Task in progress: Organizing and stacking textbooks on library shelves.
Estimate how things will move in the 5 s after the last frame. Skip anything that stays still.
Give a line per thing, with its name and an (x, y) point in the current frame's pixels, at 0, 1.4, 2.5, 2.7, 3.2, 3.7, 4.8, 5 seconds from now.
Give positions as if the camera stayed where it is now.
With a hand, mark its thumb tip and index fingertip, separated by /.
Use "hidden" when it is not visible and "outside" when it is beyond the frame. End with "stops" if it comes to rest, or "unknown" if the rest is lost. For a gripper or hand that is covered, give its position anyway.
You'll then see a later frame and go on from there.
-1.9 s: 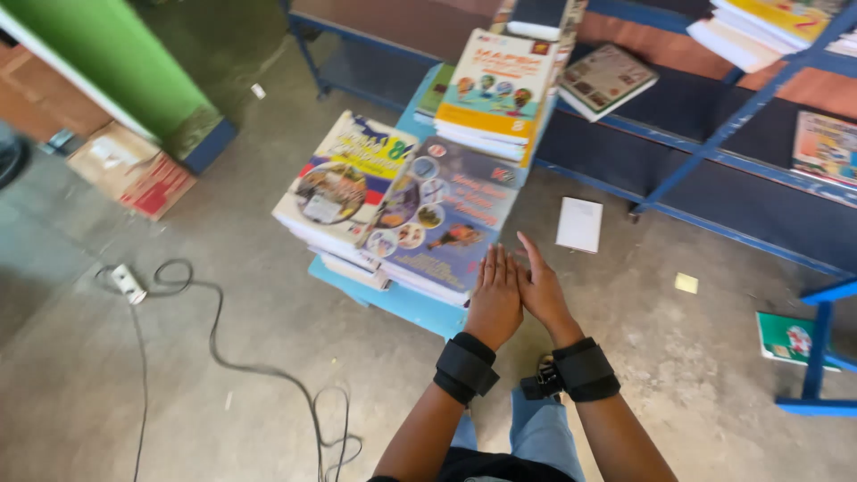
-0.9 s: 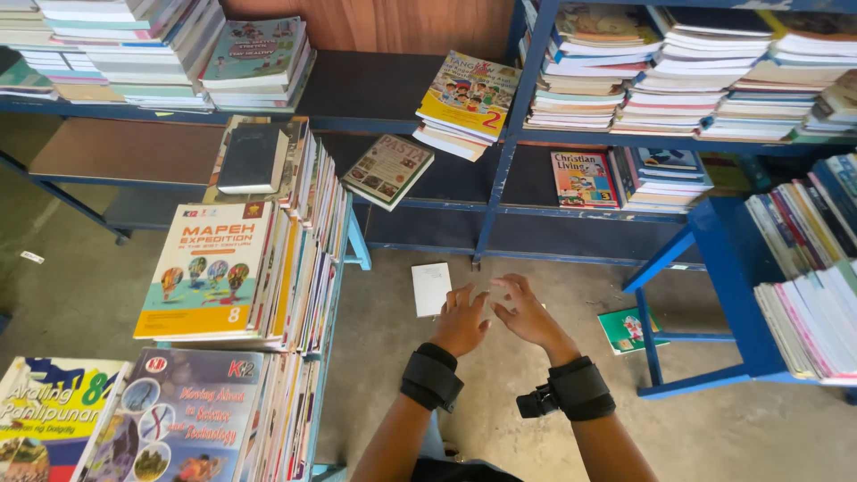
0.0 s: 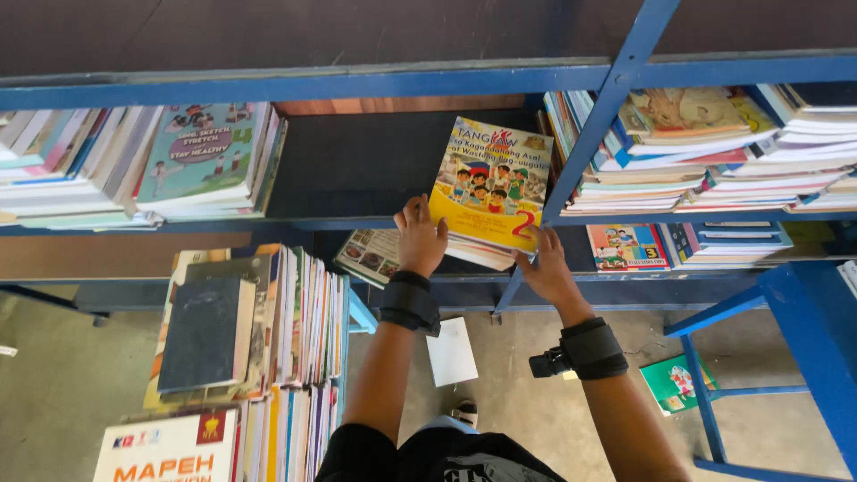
yellow Tanglaw 2 textbook: (491, 183) (488, 341) outside outside outside outside outside outside
left hand: (442, 221)/(423, 195) (435, 389)/(418, 375) outside outside outside outside outside outside
right hand: (515, 252)/(529, 225) (533, 370)/(545, 337) outside outside outside outside outside outside

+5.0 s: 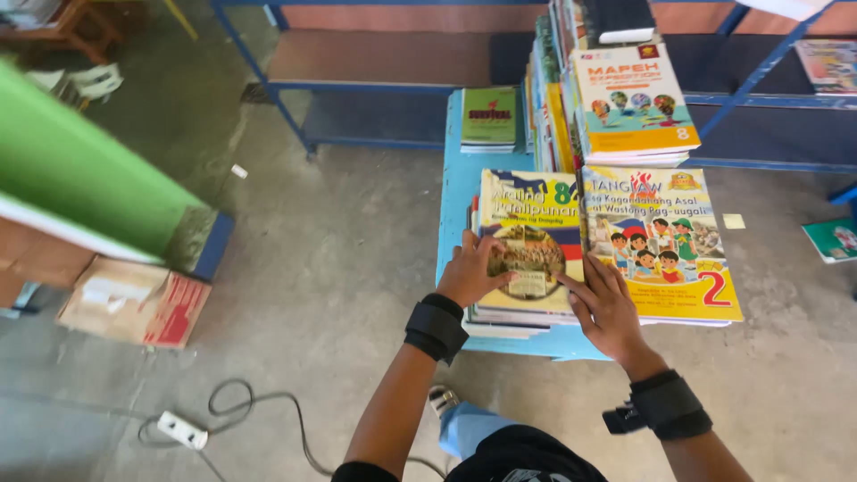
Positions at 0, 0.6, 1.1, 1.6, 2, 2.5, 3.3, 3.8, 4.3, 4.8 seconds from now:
Araling Panlipunan 8 textbook: (530, 241) (516, 243) (514, 250) (513, 248) (514, 220) stops
pink Filipino 10 textbook: hidden hidden hidden hidden hidden outside outside outside outside (470, 157)
left hand: (513, 278)/(499, 250) (500, 204)/(499, 165) (497, 206)/(515, 193) (491, 205)/(510, 184) (483, 193)/(507, 161) (409, 21)/outside outside outside outside (447, 127)/(462, 117)
right hand: (572, 297)/(560, 273) (555, 291)/(552, 264) (491, 301)/(544, 313) (501, 301)/(546, 323) (479, 255)/(515, 242) (411, 43)/(424, 6) outside outside (455, 3)/outside (462, 202)/(467, 209)

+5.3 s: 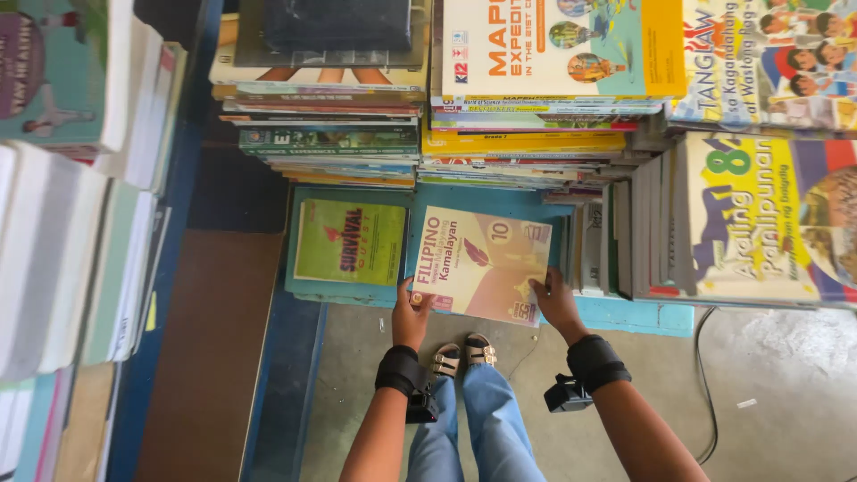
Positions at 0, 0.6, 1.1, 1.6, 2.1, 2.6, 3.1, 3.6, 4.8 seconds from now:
pink Filipino 10 textbook: (482, 265) (487, 231) (492, 232) (436, 318) stops
left hand: (435, 294)/(413, 277) (462, 288)/(449, 254) (471, 282)/(458, 254) (254, 354)/(217, 327) outside outside outside outside outside
right hand: (531, 281)/(540, 269) (506, 288)/(512, 252) (502, 280)/(501, 247) (285, 344)/(232, 307) outside outside outside outside outside

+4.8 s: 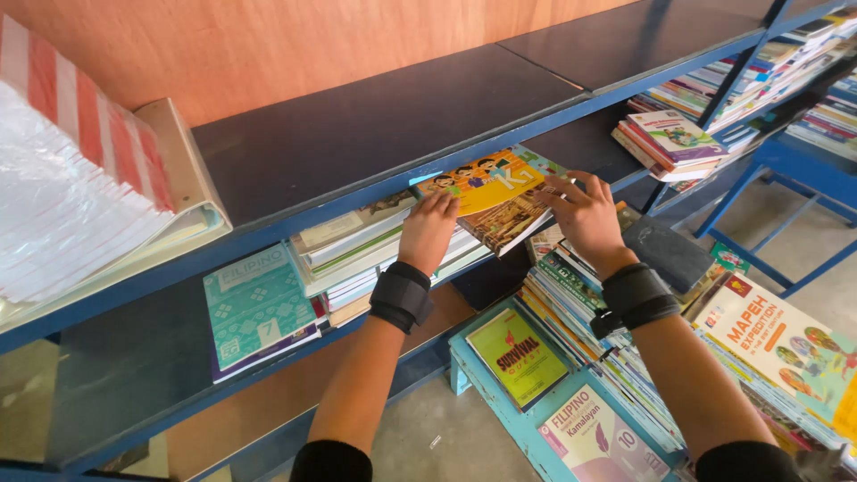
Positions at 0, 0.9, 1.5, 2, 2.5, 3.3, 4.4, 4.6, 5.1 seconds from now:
orange English Power K1 book: (482, 179) (582, 234) (626, 383) (586, 466) (620, 463) (625, 455) (612, 456) stops
Pagyabong 8 textbook with pyramid cover: (506, 221) (483, 196) (483, 196) (483, 196) (483, 196) (483, 196) (483, 196) (483, 196) (500, 213)
left hand: (446, 217)/(454, 197) (527, 243)/(541, 232) (598, 403)/(624, 397) (553, 463)/(585, 476) (584, 458)/(617, 473) (597, 444)/(616, 454) (550, 366)/(560, 354) (498, 319)/(505, 298) (461, 264)/(456, 229)
right hand: (555, 207)/(540, 195) (649, 296)/(633, 263) outside/(726, 444) outside outside outside (567, 361)/(577, 322) (523, 301)/(539, 255) (510, 266)/(483, 237)

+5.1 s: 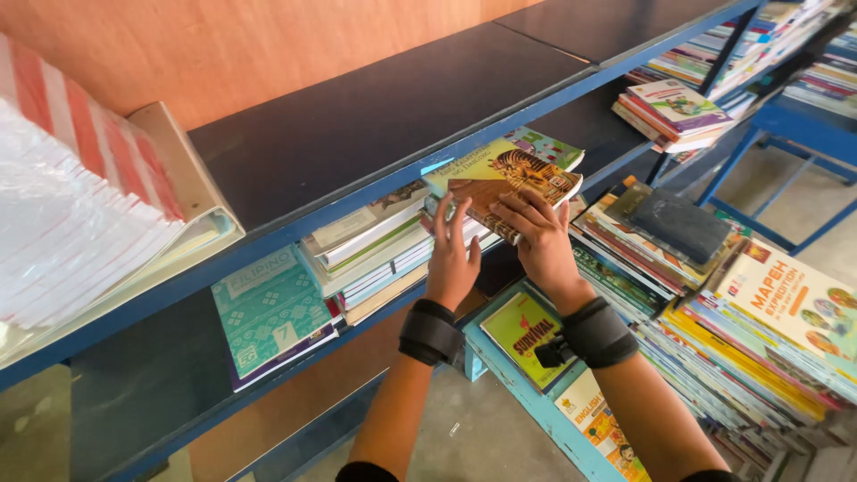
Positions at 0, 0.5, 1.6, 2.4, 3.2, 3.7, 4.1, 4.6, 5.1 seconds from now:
Pagyabong 8 textbook with pyramid cover: (506, 185) (573, 238) (644, 445) (634, 425) (553, 338) (557, 334) (528, 341) stops
green and white Universal Math textbook: hidden (475, 159) (475, 159) (475, 159) (475, 159) (475, 159) (475, 159) (475, 159) (459, 186)
left hand: (475, 236)/(467, 200) (484, 207)/(462, 179) (606, 424)/(603, 385) (599, 404)/(596, 379) (512, 323)/(510, 305) (525, 319)/(513, 300) (544, 343)/(555, 315) (494, 258)/(502, 228) (435, 242)/(432, 204)
right hand: (526, 233)/(496, 205) (637, 299)/(603, 267) outside (673, 467)/(674, 463) (566, 369)/(580, 357) (557, 371)/(572, 354) (547, 346)/(568, 318) (503, 236)/(504, 202) (446, 236)/(433, 191)

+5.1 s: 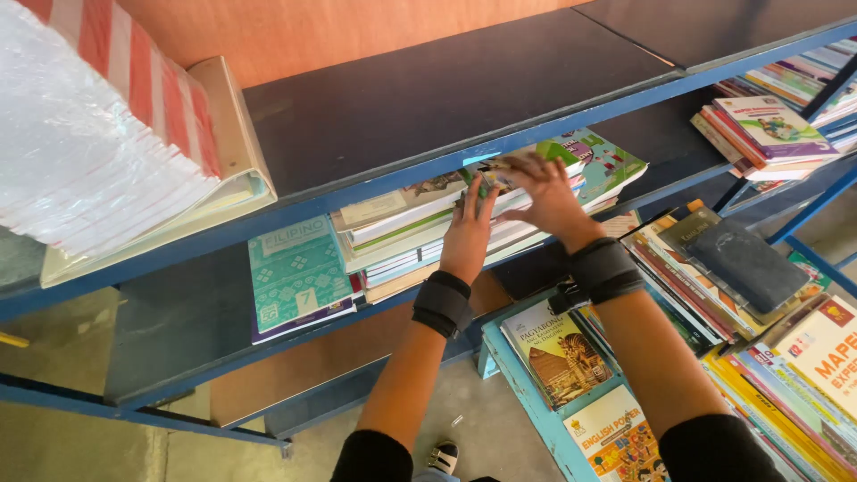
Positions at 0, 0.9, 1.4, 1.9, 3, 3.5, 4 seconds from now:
green and white Universal Math textbook: (522, 170) (530, 168) (551, 174) (549, 172) (583, 194) (683, 333) (598, 404)
left hand: (486, 225)/(492, 184) (501, 232)/(496, 192) (511, 235)/(527, 204) (520, 242)/(528, 205) (584, 275)/(578, 251) (606, 278)/(602, 239) (556, 369)/(556, 344)
right hand: (500, 221)/(496, 170) (566, 172)/(564, 157) (567, 212)/(583, 174) (599, 173)/(613, 187) (639, 230)/(692, 212) (751, 394)/(772, 366) (642, 440)/(649, 437)

